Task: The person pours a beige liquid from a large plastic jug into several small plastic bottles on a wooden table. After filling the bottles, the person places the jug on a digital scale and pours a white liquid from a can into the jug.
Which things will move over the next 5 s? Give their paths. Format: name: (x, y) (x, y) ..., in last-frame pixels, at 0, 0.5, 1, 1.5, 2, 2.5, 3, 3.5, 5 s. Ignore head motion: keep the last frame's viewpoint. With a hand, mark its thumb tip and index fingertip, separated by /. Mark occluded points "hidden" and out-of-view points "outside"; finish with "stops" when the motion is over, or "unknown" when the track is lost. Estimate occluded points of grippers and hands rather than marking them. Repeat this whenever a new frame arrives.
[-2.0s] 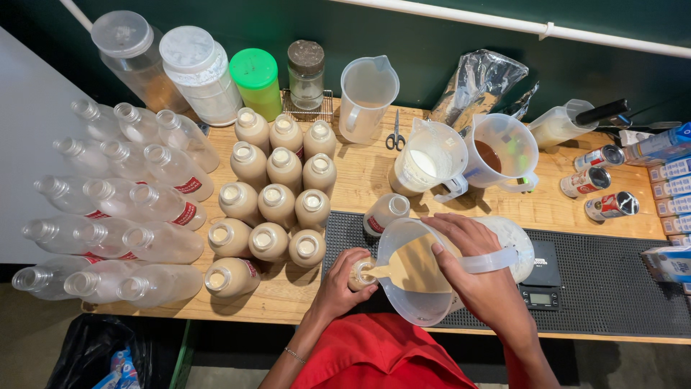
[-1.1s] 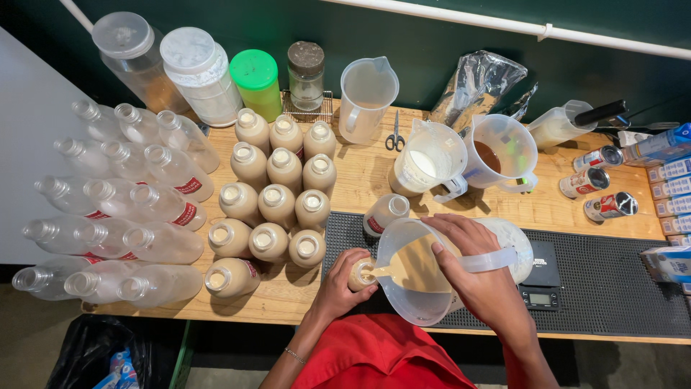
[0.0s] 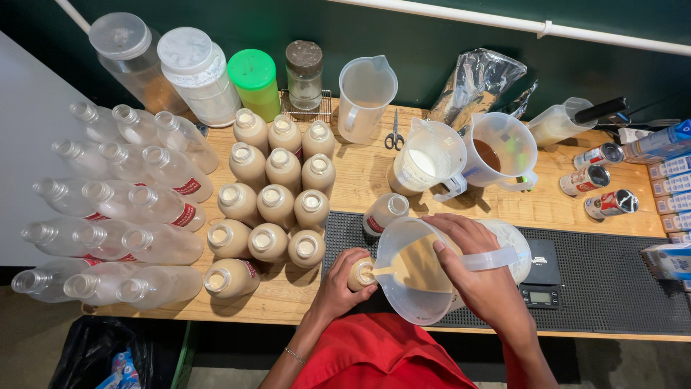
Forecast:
large clear plastic jug of beige drink: (446, 266) (445, 267) (447, 271) (445, 273) (433, 274) (434, 265) (441, 268) (442, 269) (446, 266)
left hand: (376, 285)/(367, 255) (375, 285)/(367, 255) (375, 284)/(368, 256) (374, 286)/(368, 256) (378, 287)/(367, 256) (379, 285)/(367, 252) (378, 286)/(363, 251) (377, 289)/(360, 252) (253, 287)/(209, 281)
right hand: (437, 244)/(423, 223) (438, 244)/(424, 222) (439, 249)/(425, 225) (438, 251)/(425, 227) (466, 245)/(444, 226) (486, 259)/(468, 237) (504, 274)/(478, 254) (494, 297)/(484, 269) (338, 288)/(365, 261)

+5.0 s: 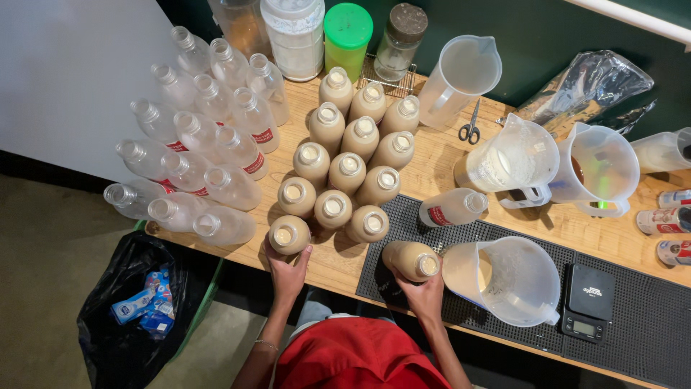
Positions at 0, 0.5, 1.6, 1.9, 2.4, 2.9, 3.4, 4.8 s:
small plastic bottle with red label: (410, 261) (411, 260) (330, 260) (323, 253) (319, 250) (317, 248) (328, 250) (328, 250)
left hand: (309, 249)/(269, 233) (312, 248)/(272, 234) (306, 255)/(269, 224) (297, 250)/(275, 217) (293, 248)/(273, 212) (294, 253)/(279, 227) (377, 283)/(379, 271) (495, 233)/(488, 192)
right hand: (394, 271)/(425, 251) (389, 267)/(425, 243) (316, 278)/(339, 240) (309, 270)/(333, 230) (302, 266)/(329, 227) (312, 270)/(333, 229) (470, 288)/(463, 284) (575, 292)/(565, 261)

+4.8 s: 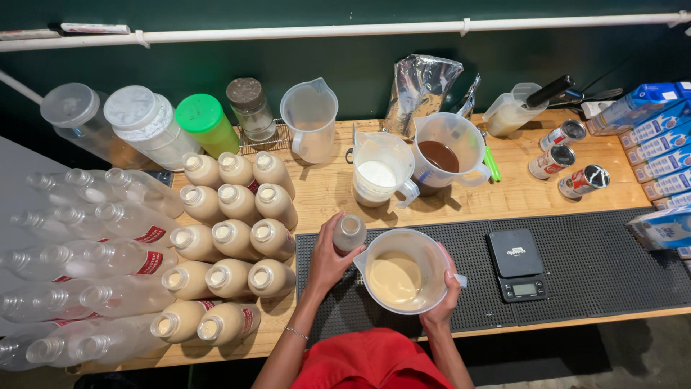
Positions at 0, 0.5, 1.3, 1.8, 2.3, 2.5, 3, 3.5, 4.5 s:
large clear plastic jug of beige drink: (403, 271) (413, 256) (400, 252) (407, 246) (409, 245) (410, 245) (409, 242) stops
small plastic bottle with red label: (348, 234) (344, 270) (346, 271) stops
left hand: (363, 246)/(343, 213) (352, 284)/(334, 248) stops
right hand: (449, 273)/(439, 246) (459, 246)/(447, 224) (413, 234)/(406, 210) (399, 233)/(392, 207) (393, 236)/(387, 208) (391, 238)/(385, 209) (388, 239)/(381, 209) (385, 238)/(378, 210) (380, 241)/(374, 211)

